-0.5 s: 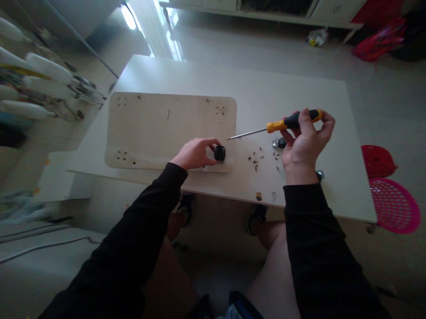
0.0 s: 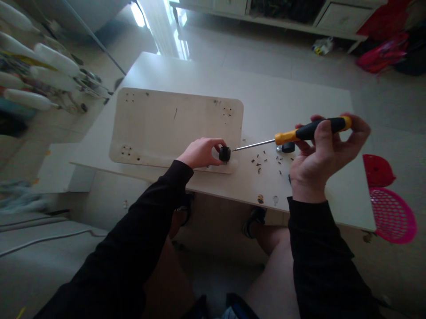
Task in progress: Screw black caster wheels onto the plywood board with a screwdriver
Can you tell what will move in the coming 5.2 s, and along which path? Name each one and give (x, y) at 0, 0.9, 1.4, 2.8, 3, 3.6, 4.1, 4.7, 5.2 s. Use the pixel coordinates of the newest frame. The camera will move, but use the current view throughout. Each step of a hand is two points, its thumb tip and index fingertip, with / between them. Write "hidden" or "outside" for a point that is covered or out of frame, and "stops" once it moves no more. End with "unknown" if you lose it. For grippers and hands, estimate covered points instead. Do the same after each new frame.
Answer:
yellow and black screwdriver: (296, 135) (253, 159) (248, 160) (243, 161) (242, 162) (236, 161) (232, 162) (231, 162) (224, 164)
small dark screw: (234, 151) (218, 165) (218, 164) (217, 165) (216, 165) hidden hidden hidden hidden
right hand: (319, 124)/(346, 120) (255, 160)/(283, 145) (247, 164)/(271, 151) (242, 166)/(262, 151) (241, 166)/(261, 152) (234, 169)/(250, 152) (234, 168)/(242, 153) (242, 169)/(235, 145) (237, 171)/(234, 147)

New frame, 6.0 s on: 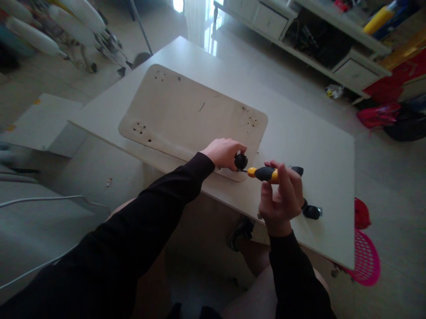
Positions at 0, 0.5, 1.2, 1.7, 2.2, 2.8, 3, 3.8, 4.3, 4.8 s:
right hand: (263, 183)/(282, 167) (258, 179)/(275, 173) (258, 178)/(284, 173) (261, 180)/(283, 178) (262, 181)/(279, 180) (263, 183)/(273, 177) (260, 179)/(279, 176) (266, 185)/(282, 174) (271, 185)/(293, 177) (266, 185)/(286, 175)

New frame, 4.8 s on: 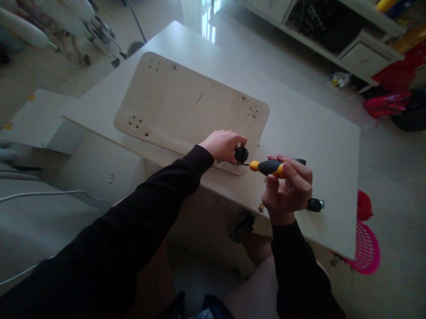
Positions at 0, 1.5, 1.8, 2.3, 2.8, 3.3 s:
yellow and black screwdriver: (262, 167) (353, 181) (366, 192) (395, 202) (385, 199) (368, 193)
left hand: (235, 162)/(241, 151) (275, 160)/(277, 155) (268, 187)/(268, 185) (261, 181)/(259, 181) (276, 189)/(274, 190) (279, 188)/(278, 190)
right hand: (267, 177)/(288, 167) (365, 190)/(413, 182) (376, 198)/outside (403, 208)/outside (412, 202)/outside (406, 194)/outside

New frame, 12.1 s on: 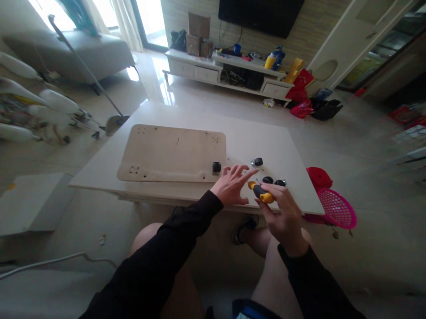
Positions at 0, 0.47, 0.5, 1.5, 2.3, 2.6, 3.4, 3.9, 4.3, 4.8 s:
yellow and black screwdriver: (258, 190) (246, 164) (244, 164) (234, 166) (230, 169) (229, 169) (225, 170) stops
left hand: (244, 194)/(253, 169) (204, 170)/(205, 167) (205, 170)/(206, 167) (214, 174)/(216, 164) stops
right hand: (257, 199)/(260, 187) (248, 162)/(254, 155) (246, 162)/(252, 155) (234, 168)/(240, 158) (229, 174)/(236, 163) (229, 174)/(235, 163) (225, 177)/(230, 165) stops

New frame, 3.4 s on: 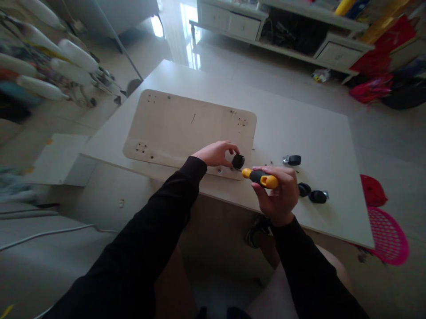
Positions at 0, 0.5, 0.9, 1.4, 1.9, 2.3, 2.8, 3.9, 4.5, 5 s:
yellow and black screwdriver: (254, 175) (251, 177) (251, 176) (250, 176) (246, 178) (242, 182) (240, 185) (242, 183) (247, 170) (244, 166)
right hand: (250, 184)/(264, 170) (248, 186)/(259, 173) (247, 185)/(259, 171) (246, 185)/(259, 170) (242, 189)/(253, 173) (237, 194)/(246, 178) (237, 198)/(243, 186) (238, 194)/(246, 180) (244, 179)/(262, 159) (241, 172)/(256, 155)

